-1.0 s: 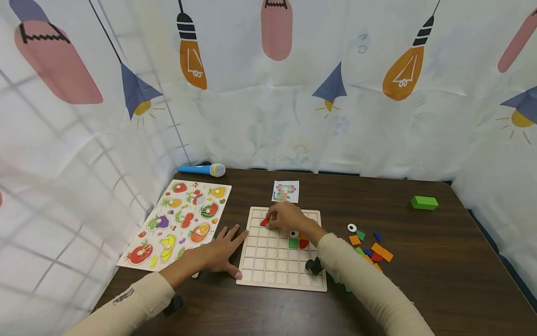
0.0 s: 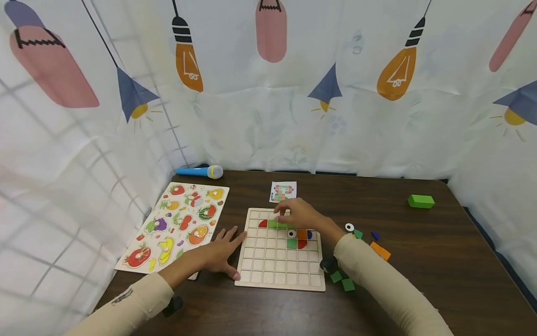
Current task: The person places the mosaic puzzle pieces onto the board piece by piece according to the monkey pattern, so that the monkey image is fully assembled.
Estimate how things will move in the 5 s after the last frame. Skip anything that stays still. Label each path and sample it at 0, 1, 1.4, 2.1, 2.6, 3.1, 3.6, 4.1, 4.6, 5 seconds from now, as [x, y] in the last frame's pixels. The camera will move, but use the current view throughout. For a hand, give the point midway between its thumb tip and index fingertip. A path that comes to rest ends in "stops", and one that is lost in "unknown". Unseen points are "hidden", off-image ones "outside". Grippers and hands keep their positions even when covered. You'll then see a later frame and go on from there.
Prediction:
orange square tile: [352, 239] [352, 239] [352, 239] [345, 237] [309, 232] [274, 228] [262, 230] stops
right hand: [267, 219] [344, 242] [343, 242] [334, 242] [296, 237] [264, 231] [251, 234] [253, 235] [273, 238] [327, 233]

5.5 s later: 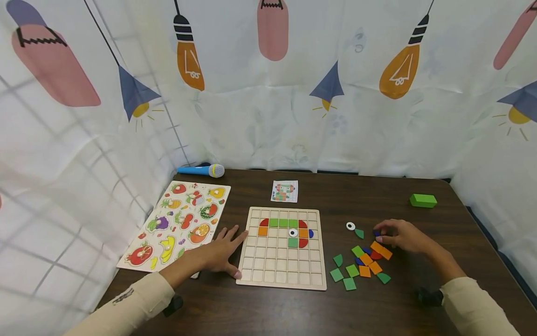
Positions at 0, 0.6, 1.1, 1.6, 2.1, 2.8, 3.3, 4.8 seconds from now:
blue semicircle tile: [377, 233] [376, 233] [341, 230] [307, 228] [272, 225] [256, 229] stops
right hand: [370, 236] [370, 237] [359, 234] [316, 227] [263, 229] [245, 232] [245, 234] [343, 247]

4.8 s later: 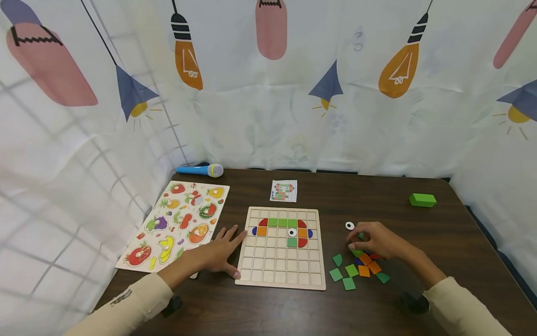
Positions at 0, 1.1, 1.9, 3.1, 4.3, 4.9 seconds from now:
red quarter-circle tile: [375, 257] hidden [375, 253] [372, 251] [269, 238] [262, 240]
right hand: [342, 247] [360, 255] [367, 259] [362, 257] [260, 241] [254, 246]

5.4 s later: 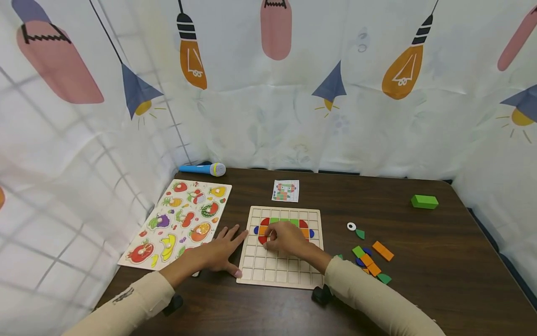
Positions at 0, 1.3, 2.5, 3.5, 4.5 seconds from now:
light green square tile: [358, 252] hidden [358, 252] [339, 245] [274, 240]
right hand: [256, 245] [296, 239] [351, 254] [327, 248] [265, 244]

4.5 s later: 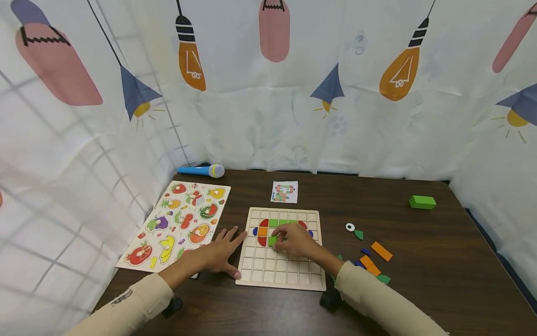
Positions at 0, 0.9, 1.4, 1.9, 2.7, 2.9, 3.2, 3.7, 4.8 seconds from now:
round white eye tile: [350, 227] [350, 227] [350, 227] [350, 227] [341, 227] [328, 228] [306, 229] [279, 232] [273, 231]
right hand: [264, 245] [288, 236] [339, 226] [343, 228] [331, 229] [318, 230] [296, 232] [268, 235] [266, 234]

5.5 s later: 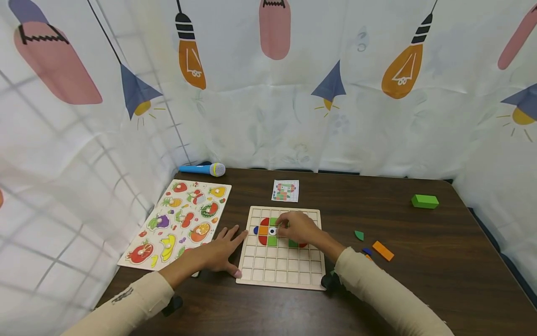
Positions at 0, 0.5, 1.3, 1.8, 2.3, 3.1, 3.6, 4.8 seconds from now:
orange square tile: [367, 260] [367, 260] [367, 260] [367, 260] [367, 260] [368, 257] [369, 256] [311, 251]
right hand: [268, 231] [305, 226] [341, 264] [359, 263] [360, 263] [360, 261] [359, 261] [302, 256]

